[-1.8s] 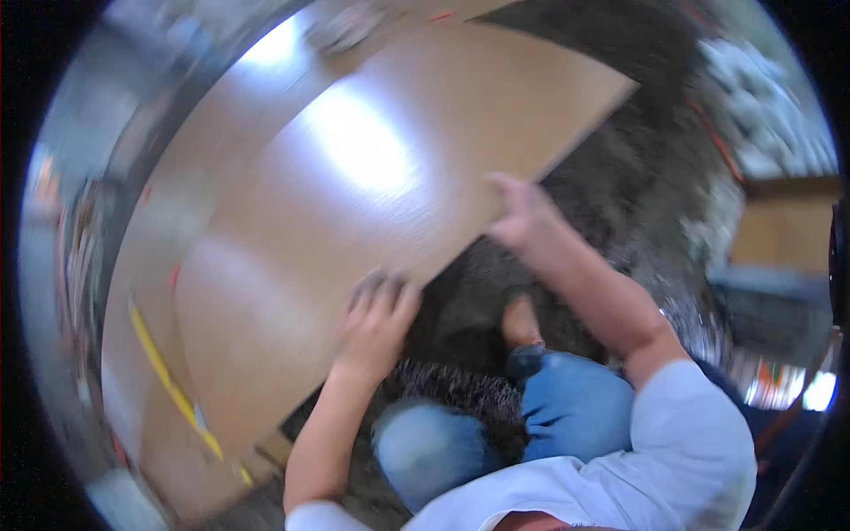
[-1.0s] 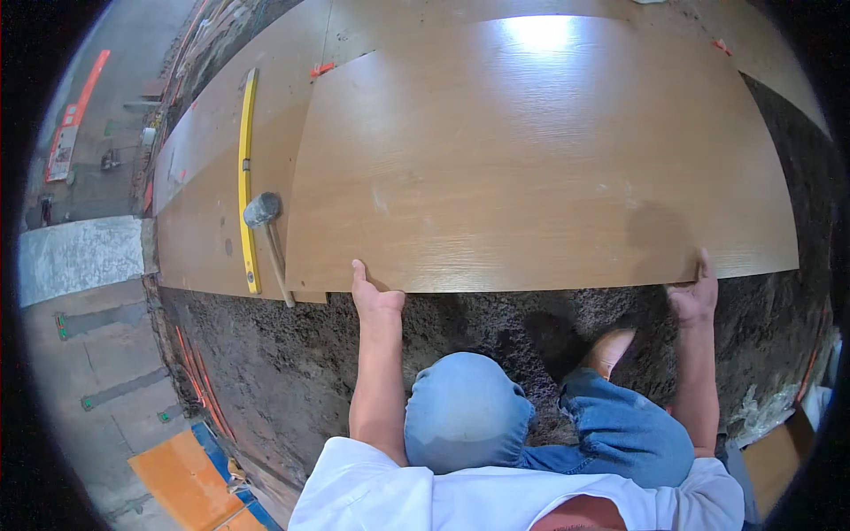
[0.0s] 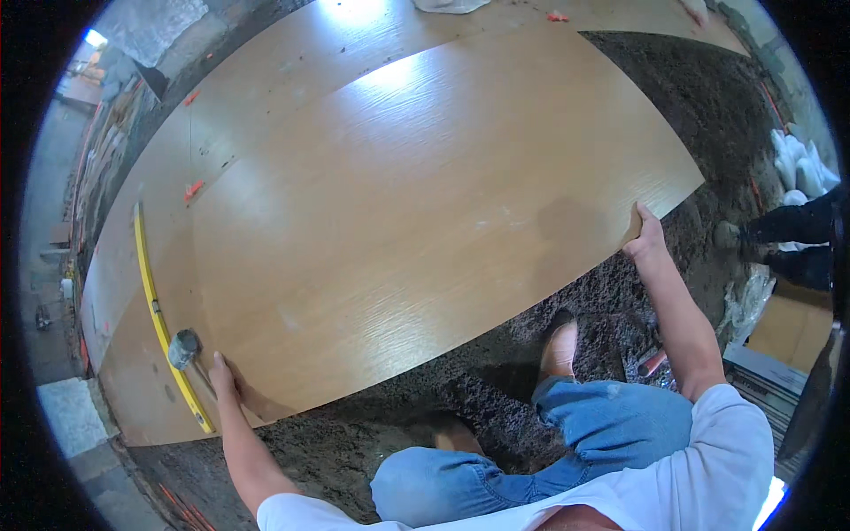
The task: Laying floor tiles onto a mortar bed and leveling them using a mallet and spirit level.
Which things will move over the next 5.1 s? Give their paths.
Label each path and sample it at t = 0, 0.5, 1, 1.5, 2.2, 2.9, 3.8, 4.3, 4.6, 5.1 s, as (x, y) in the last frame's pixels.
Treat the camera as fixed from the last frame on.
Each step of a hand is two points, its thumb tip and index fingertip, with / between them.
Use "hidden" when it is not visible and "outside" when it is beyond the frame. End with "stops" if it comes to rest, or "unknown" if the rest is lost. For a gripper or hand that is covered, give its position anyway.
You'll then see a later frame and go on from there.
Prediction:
large wood-look floor tile: (432, 212) (392, 225) (395, 233) (391, 231) (442, 206) (406, 225) (411, 218) (400, 215) (416, 202) (416, 202)
left hand: (214, 354)/(224, 362) (225, 358)/(234, 369) (234, 362)/(244, 369) (239, 364)/(246, 369) (248, 396)/(250, 403) (321, 416)/(328, 405) (317, 407)/(326, 403) (315, 399)/(321, 411) (280, 377)/(259, 387) (284, 374)/(263, 391)
right hand: (638, 200)/(624, 197) (644, 198)/(628, 200) (641, 216)/(626, 216) (639, 222)/(626, 221) (636, 233)/(620, 234) (637, 229)/(623, 227) (638, 233)/(626, 240) (622, 234)/(629, 249) (546, 250)/(543, 210) (467, 291)/(441, 262)

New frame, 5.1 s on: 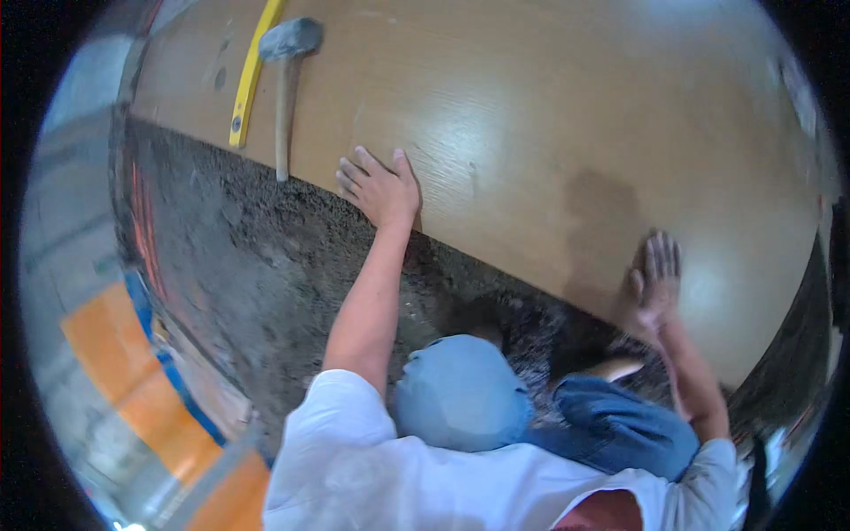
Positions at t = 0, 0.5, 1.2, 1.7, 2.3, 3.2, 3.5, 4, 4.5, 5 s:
rubber mallet with wooden handle: (288, 64) (288, 102) (653, 210) (605, 302) (658, 331) (709, 362) (709, 362) (660, 313) (691, 299) (755, 291)
left hand: (395, 153)/(350, 150) (296, 135)/(275, 134) (479, 198)/(463, 175) (387, 155)/(355, 144) (548, 300)/(577, 275) (553, 284)/(585, 258) (555, 291)/(585, 263) (639, 114)/(631, 72) (671, 41)/(662, 10) (665, 36)/(666, 12)
right hand: (638, 276)/(654, 239) (647, 267)/(660, 235) (608, 239)/(604, 224) (590, 326)/(591, 314) (628, 334)/(633, 326) (699, 351)/(693, 345) (696, 349)/(694, 345) (640, 330)/(644, 321) (660, 321)/(663, 311) (743, 289)/(738, 289)

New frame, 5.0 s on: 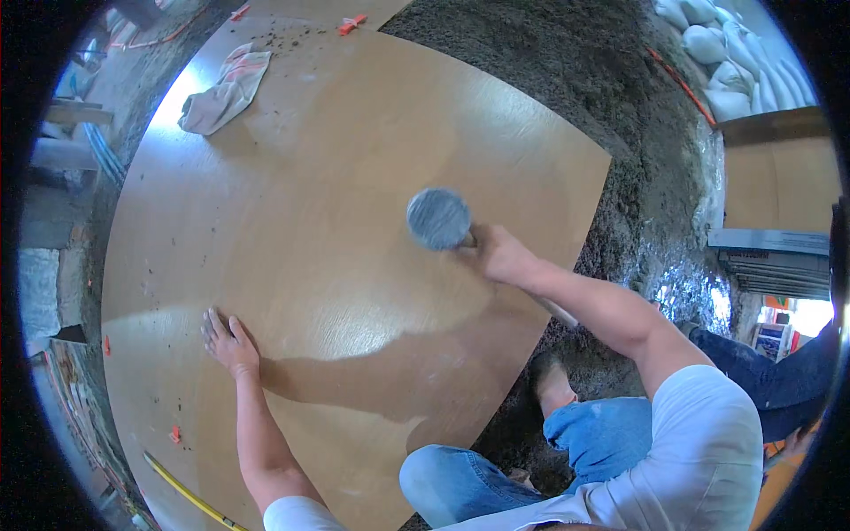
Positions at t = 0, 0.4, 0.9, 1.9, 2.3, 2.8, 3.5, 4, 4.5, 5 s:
rubber mallet with wooden handle: (460, 235) (537, 163) (544, 166) (349, 453) (355, 421) (330, 451) (345, 424) (343, 416) (370, 402) (352, 396)
left hand: (231, 318)/(208, 308) (227, 319)/(206, 309) (239, 329)/(223, 323) (357, 513)/(360, 527) unknown
right hand: (460, 252)/(465, 243) (517, 172)/(520, 179) (528, 184)/(536, 200) (364, 456)/(358, 442) (367, 423)/(366, 413) (344, 461)/(340, 450) (356, 427)/(350, 417) (355, 421)/(346, 409) (383, 405)/(373, 396) (372, 396)/(369, 385)

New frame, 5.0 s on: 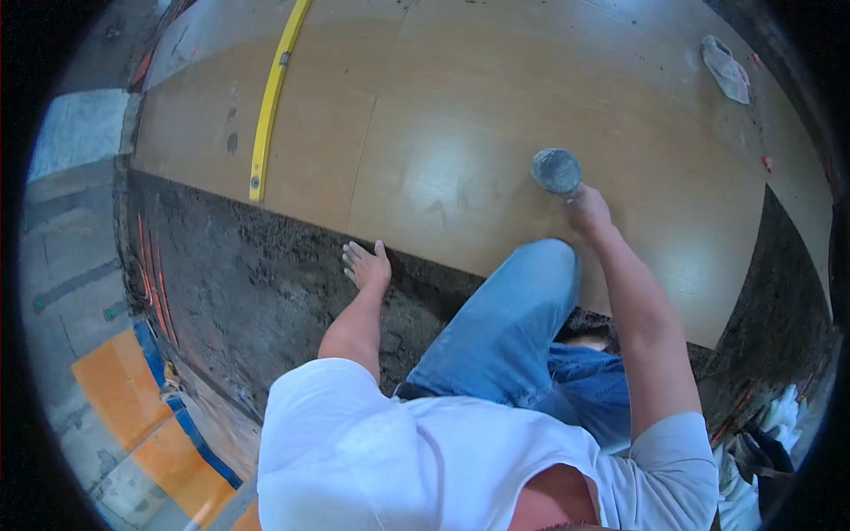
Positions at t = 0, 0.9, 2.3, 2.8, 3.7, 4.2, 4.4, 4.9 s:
rubber mallet with wooden handle: (562, 182) (616, 239) (609, 272) (613, 285) (716, 283) (718, 279) (727, 267) (716, 265)
left hand: (376, 243)/(347, 243) (486, 276)/(471, 246) (383, 186)/(353, 192) (664, 130)/(658, 97) unknown
right hand: (571, 200)/(574, 196) (662, 304)/(667, 292) (614, 323)/(618, 319) (624, 296)/(607, 306) (722, 286)/(704, 286) (725, 279)/(708, 280) (732, 268)/(715, 267) (718, 271)/(704, 267)

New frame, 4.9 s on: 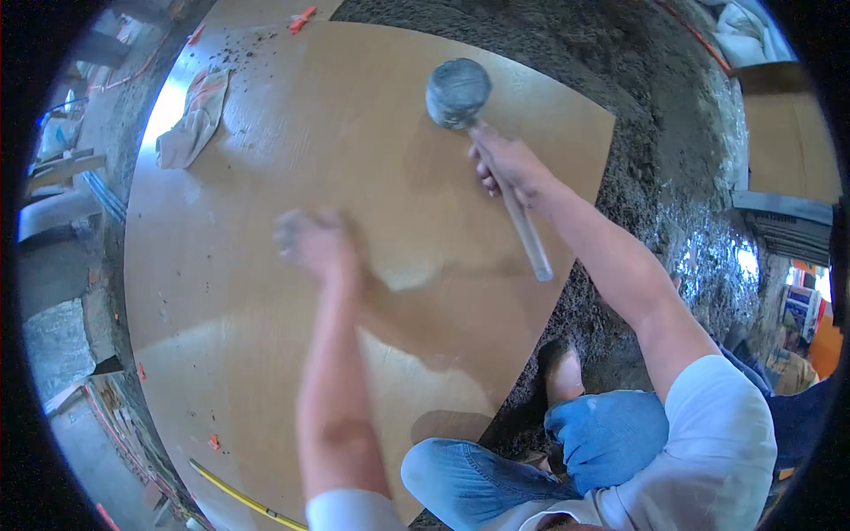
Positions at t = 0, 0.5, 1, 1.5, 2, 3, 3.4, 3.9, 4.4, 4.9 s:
rubber mallet with wooden handle: (474, 127) (498, 129) (498, 129) (490, 125) (501, 146) (423, 92) (462, 118) (483, 154) (493, 190) (490, 174)
left hand: (330, 210)/(290, 213) (406, 215)/(363, 205) (412, 220)/(368, 210) (399, 217)/(359, 206) unknown
right hand: (482, 130)/(477, 157) (413, 73)/(399, 48) (327, 51)/(328, 31) (490, 102)/(496, 125) (508, 133)/(509, 176) (417, 83)/(420, 106) (453, 114)/(452, 132) (473, 150)/(474, 152) (475, 182)/(471, 177) (478, 176)/(483, 175)

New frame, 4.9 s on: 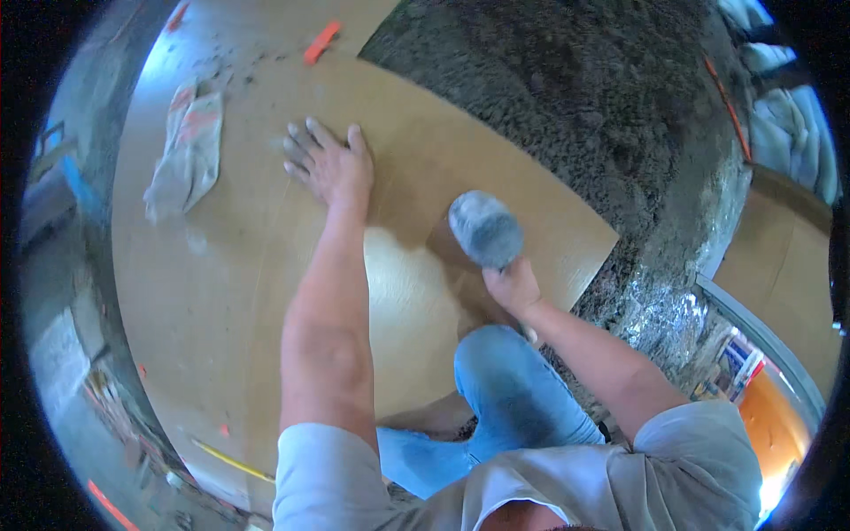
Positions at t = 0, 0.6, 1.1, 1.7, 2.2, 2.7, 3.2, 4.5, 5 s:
rubber mallet with wooden handle: (494, 246) (513, 164) (514, 303) (433, 391) (361, 387) (327, 371) (339, 383) (339, 379) (361, 397)
left hand: (345, 134)/(300, 126) (360, 408)/(338, 421) (370, 463)/(367, 474) (365, 458)/(357, 468) (340, 455)/(334, 463) (347, 453)/(338, 459) (261, 420)/(247, 425) (369, 468)/(362, 469) (358, 453)/(356, 464)
right hand: (486, 264)/(489, 257) (505, 186)/(507, 183) (511, 326)/(511, 315) (444, 406)/(442, 402) (373, 402)/(370, 397) (335, 392)/(330, 381) (343, 405)/(345, 397) (362, 400)/(363, 394) (385, 418)/(394, 416)

